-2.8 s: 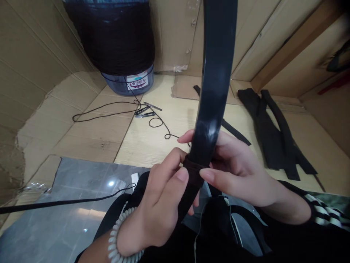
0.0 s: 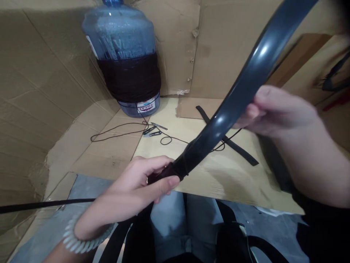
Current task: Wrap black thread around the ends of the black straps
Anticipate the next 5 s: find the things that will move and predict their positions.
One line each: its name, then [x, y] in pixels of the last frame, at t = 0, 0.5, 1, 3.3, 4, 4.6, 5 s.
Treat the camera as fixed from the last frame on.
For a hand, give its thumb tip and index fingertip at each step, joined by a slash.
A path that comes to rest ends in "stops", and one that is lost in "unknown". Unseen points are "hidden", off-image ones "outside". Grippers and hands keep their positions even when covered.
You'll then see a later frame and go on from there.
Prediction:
long curved black strap: [190, 159] [196, 188] [179, 147] [211, 165] [176, 137] [178, 116] [186, 120]
black thread: [186, 143] [191, 146] [197, 150] hidden [208, 148] [210, 142] [217, 136]
left hand: [180, 177]/[170, 191] [187, 194]/[186, 187] [177, 162]/[169, 172] [218, 189]/[203, 152] [174, 135]/[186, 142] [178, 123]/[179, 125] [183, 124]/[176, 126]

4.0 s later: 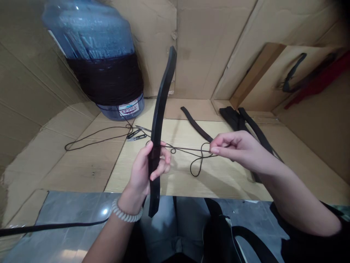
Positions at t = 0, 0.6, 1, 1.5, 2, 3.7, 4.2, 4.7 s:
long curved black strap: [156, 142] [160, 120] [168, 124] [144, 129] [172, 132] [166, 136] [167, 140] [168, 145]
black thread: [189, 151] [189, 146] [195, 140] [189, 138] [200, 147] [169, 160] [163, 163] [176, 138]
left hand: [153, 141]/[166, 147] [160, 127]/[162, 129] [165, 128]/[159, 130] [125, 129]/[130, 130] [160, 141]/[151, 138] [154, 145]/[155, 124] unknown
right hand: [207, 153]/[213, 156] [206, 138]/[205, 143] [215, 107]/[222, 112] [199, 80]/[204, 91] [169, 117]/[171, 123] [168, 118]/[176, 123] outside/[234, 11] [175, 59]/[190, 74]

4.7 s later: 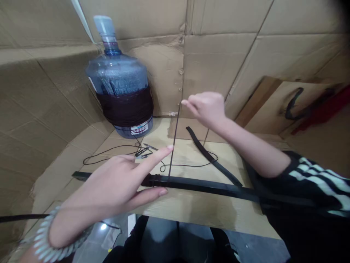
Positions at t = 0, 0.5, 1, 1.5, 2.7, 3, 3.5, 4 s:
long curved black strap: [172, 182] [175, 164] [146, 138] [172, 184] [173, 183] [173, 183] [146, 176] [162, 161]
black thread: [180, 165] [173, 142] [180, 163] [184, 167] [176, 167] [177, 170] [177, 167] [167, 172]
left hand: [165, 190]/[171, 149] [166, 171]/[166, 153] [140, 146]/[135, 141] [161, 185]/[156, 185] unknown
right hand: [181, 102]/[193, 110] [181, 130]/[189, 138] [226, 163]/[247, 173] [201, 97]/[219, 104] [193, 199]/[214, 206] [193, 136]/[219, 132] [190, 133]/[214, 125] [167, 176]/[177, 180]

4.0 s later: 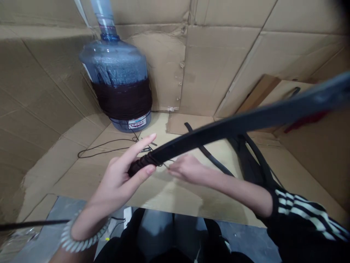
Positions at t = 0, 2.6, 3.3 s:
long curved black strap: [163, 153] [160, 159] [158, 172]
black thread: [166, 166] [179, 162] [186, 184]
left hand: [152, 163]/[150, 135] [140, 176]/[149, 163] [140, 180]/[147, 165]
right hand: [166, 169]/[175, 174] [183, 150]/[193, 155] [210, 152]/[234, 152]

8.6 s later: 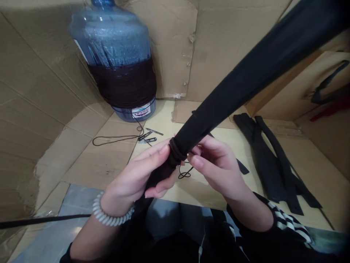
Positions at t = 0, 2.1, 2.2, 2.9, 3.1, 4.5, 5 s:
long curved black strap: [183, 142] [152, 150] [153, 150] [191, 164] [191, 164] [201, 179] [200, 183]
black thread: [185, 174] hidden [192, 161] [214, 146] [213, 146] [195, 163] [201, 162]
left hand: [170, 146]/[182, 162] [139, 158]/[139, 158] [142, 157]/[141, 161] [180, 166]/[174, 162] [180, 165]/[175, 156] [191, 184]/[190, 179] [188, 183]/[186, 178]

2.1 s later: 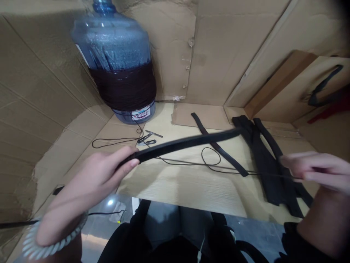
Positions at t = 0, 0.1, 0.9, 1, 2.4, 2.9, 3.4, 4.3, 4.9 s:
long curved black strap: [151, 153] [152, 152] [191, 167] [191, 167] [200, 182] [199, 186] [187, 158] [193, 165] [202, 181]
black thread: hidden [192, 163] [213, 149] [212, 149] [195, 166] [200, 165] [205, 163] [221, 162] [181, 162]
left hand: [139, 161]/[139, 160] [142, 160]/[141, 163] [179, 169]/[174, 165] [180, 168]/[175, 159] [190, 187]/[190, 182] [187, 186]/[186, 181] [176, 164]/[178, 168] [181, 165]/[181, 165] [183, 175]/[186, 165]

